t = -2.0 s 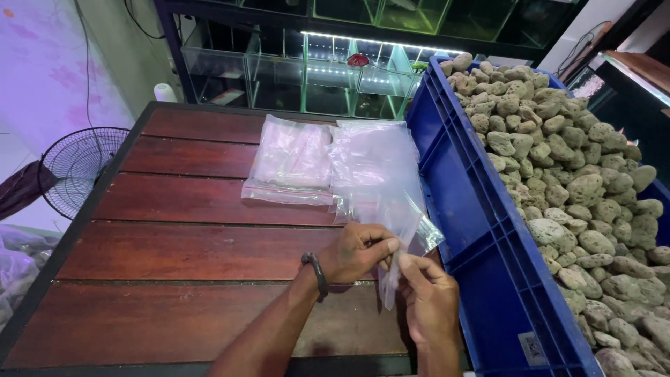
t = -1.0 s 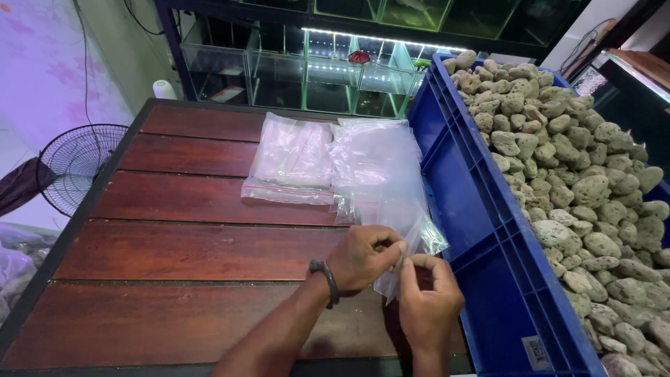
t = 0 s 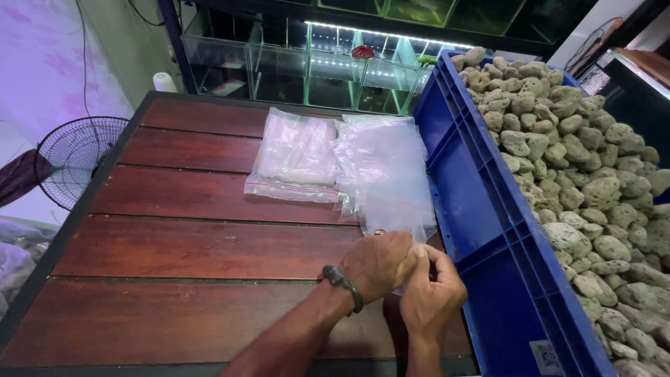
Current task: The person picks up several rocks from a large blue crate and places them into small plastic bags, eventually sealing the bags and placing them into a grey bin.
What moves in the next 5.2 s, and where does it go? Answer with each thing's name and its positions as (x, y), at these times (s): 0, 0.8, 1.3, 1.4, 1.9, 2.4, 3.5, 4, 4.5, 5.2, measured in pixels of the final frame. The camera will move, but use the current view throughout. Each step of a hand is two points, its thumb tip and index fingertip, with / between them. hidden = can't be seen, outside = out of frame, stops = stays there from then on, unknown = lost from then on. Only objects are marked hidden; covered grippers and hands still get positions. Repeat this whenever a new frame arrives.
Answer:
clear zip plastic bag: (398, 220) (404, 236) (405, 258) (413, 259) (448, 258) (446, 251) (525, 323) (523, 323) (505, 301) (503, 311)
handful of grey rocks: hidden hidden hidden hidden hidden hidden hidden (631, 278) (613, 268) (601, 242)
left hand: (418, 249)/(403, 255) (420, 260)/(401, 277) (408, 246)/(391, 258) (392, 235)/(376, 248) (405, 231)/(402, 215) (455, 214)/(448, 179) (542, 304)/(528, 283) (550, 302)/(536, 283) (522, 289)/(504, 276) (520, 288)/(501, 274)
right hand: (424, 251)/(416, 249) (433, 257)/(423, 260) (425, 260)/(430, 264) (461, 244)/(464, 244) (511, 238)/(518, 228) (468, 267)/(452, 181) (608, 297)/(620, 230) (574, 269)/(585, 251) (581, 267)/(586, 251) (593, 194)/(571, 204)

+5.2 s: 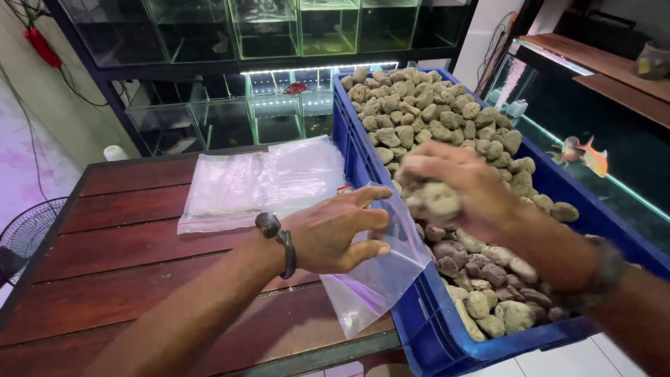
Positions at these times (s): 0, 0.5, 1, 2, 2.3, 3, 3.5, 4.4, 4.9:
clear zip plastic bag: (377, 274) (370, 285) (354, 274) (359, 247) (352, 253) (343, 254) (336, 254) (355, 238) (355, 229)
handful of grey rocks: (431, 199) (385, 210) (338, 299) hidden hidden (342, 284) (329, 284) (342, 255) (339, 258)
handful of grey rocks: hidden hidden hidden (428, 212) (427, 212) (429, 209) (432, 208) (376, 186) (345, 240)
left hand: (384, 252)/(372, 244) (372, 242)/(363, 240) (345, 242)/(333, 237) (343, 244)/(354, 225) (334, 248)/(341, 222) (322, 216)/(316, 191) (312, 219)/(327, 214) (358, 183)/(356, 191) (356, 190)/(368, 173)
right hand: (412, 163)/(406, 174) (360, 177)/(364, 189) (333, 179)/(359, 217) (418, 218)/(413, 199) (419, 220)/(422, 210) (418, 216)/(424, 201) (423, 218)/(429, 195) (367, 164)/(372, 176) (342, 164)/(358, 169)

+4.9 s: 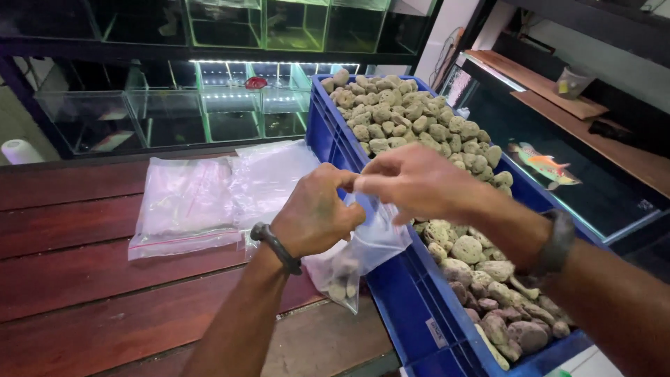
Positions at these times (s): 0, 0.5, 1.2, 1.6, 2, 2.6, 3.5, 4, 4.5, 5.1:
clear zip plastic bag: (356, 251) (366, 252) (367, 271) (367, 271) (366, 271) (362, 276) (366, 272) (367, 271) (367, 272) (356, 273)
handful of grey rocks: hidden hidden hidden (443, 192) (439, 194) (390, 256) (376, 274) (377, 274) (377, 275) hidden
handful of grey rocks: hidden hidden hidden hidden hidden hidden (463, 237) (467, 236) (434, 209) (370, 270)
right hand: (347, 183)/(357, 185) (400, 194)/(417, 171) (412, 193)/(424, 183) (418, 197)/(427, 188) (419, 197)/(426, 187) (379, 232)/(382, 231) (451, 248)/(446, 229) (451, 255)/(460, 244) (416, 189)/(420, 209) (393, 289)/(396, 284)

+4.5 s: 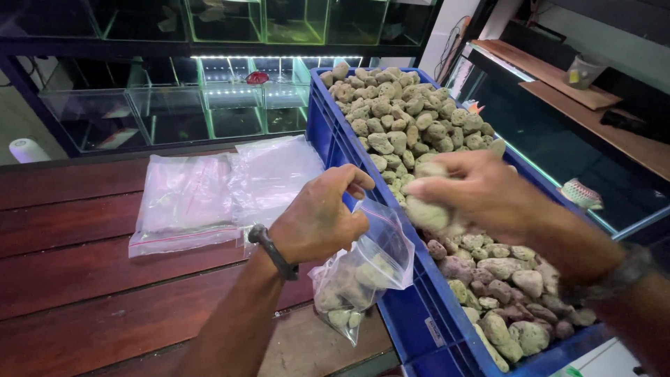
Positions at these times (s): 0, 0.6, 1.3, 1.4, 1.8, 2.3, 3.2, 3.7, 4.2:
clear zip plastic bag: (363, 269) (351, 270) (329, 272) (329, 273) (311, 265) (295, 257) (292, 267) (302, 265) (300, 266)
handful of grey rocks: (431, 204) (366, 267) hidden hidden hidden hidden hidden hidden hidden
left hand: (357, 217)/(371, 191) (353, 212)/(365, 191) (313, 315)/(327, 249) (320, 305)/(327, 262) (300, 302)/(303, 257) (290, 294)/(284, 244) (299, 299)/(295, 253) (296, 294)/(296, 251) (287, 290)/(291, 249)
right hand: (413, 184)/(418, 205) (389, 287)/(393, 281) (362, 247)/(373, 257) (366, 247)/(381, 254) (308, 308)/(352, 248) (334, 270)/(364, 219) (318, 228)/(326, 242) (341, 244)/(335, 235) (329, 247)/(334, 241)

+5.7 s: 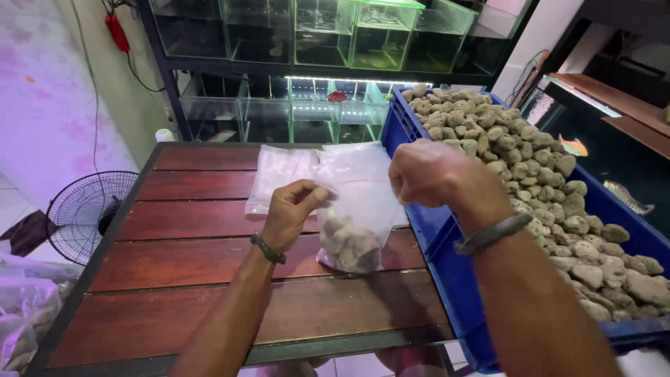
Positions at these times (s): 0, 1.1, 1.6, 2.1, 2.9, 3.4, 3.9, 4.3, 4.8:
clear zip plastic bag: (356, 225) (342, 231) (341, 232) (341, 232) (343, 231) (346, 225) (338, 226) (356, 219) (339, 211)
left hand: (329, 190)/(332, 190) (343, 198)/(342, 198) (348, 203)/(347, 200) (352, 205)/(349, 202) (334, 198)/(338, 200) (318, 184)/(323, 193) (336, 269)/(340, 230) (333, 229)/(320, 213) (316, 246)/(307, 232)
right hand: (403, 205)/(404, 203) (366, 201)/(365, 194) (361, 199)/(359, 199) (360, 204)/(356, 205) (344, 199)/(354, 201) (411, 202)/(413, 200) (349, 214)/(351, 225) (349, 215)/(347, 211) (368, 193)/(341, 194)

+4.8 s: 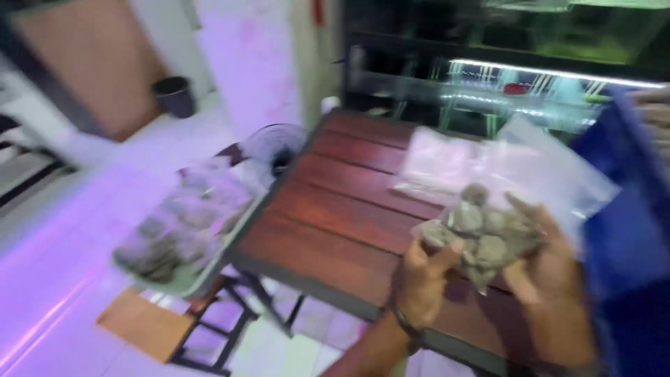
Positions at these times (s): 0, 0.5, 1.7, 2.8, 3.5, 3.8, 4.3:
clear zip plastic bag: (497, 215) (271, 218) (173, 250) hidden hidden hidden hidden
clear zip plastic bag: hidden hidden hidden (518, 190) (542, 186) (536, 193) (526, 203)
left hand: (462, 241)/(453, 224) (224, 258)/(230, 245) (168, 254)/(166, 260) (500, 224)/(510, 209) (488, 216)/(505, 222) (493, 220)/(511, 214) (523, 200)/(519, 179)
right hand: (540, 205)/(503, 197) (287, 196)/(264, 216) (177, 255)/(189, 260) (502, 247)/(512, 232) (552, 295)/(557, 284) (558, 267)/(579, 249) (522, 224)/(520, 225)

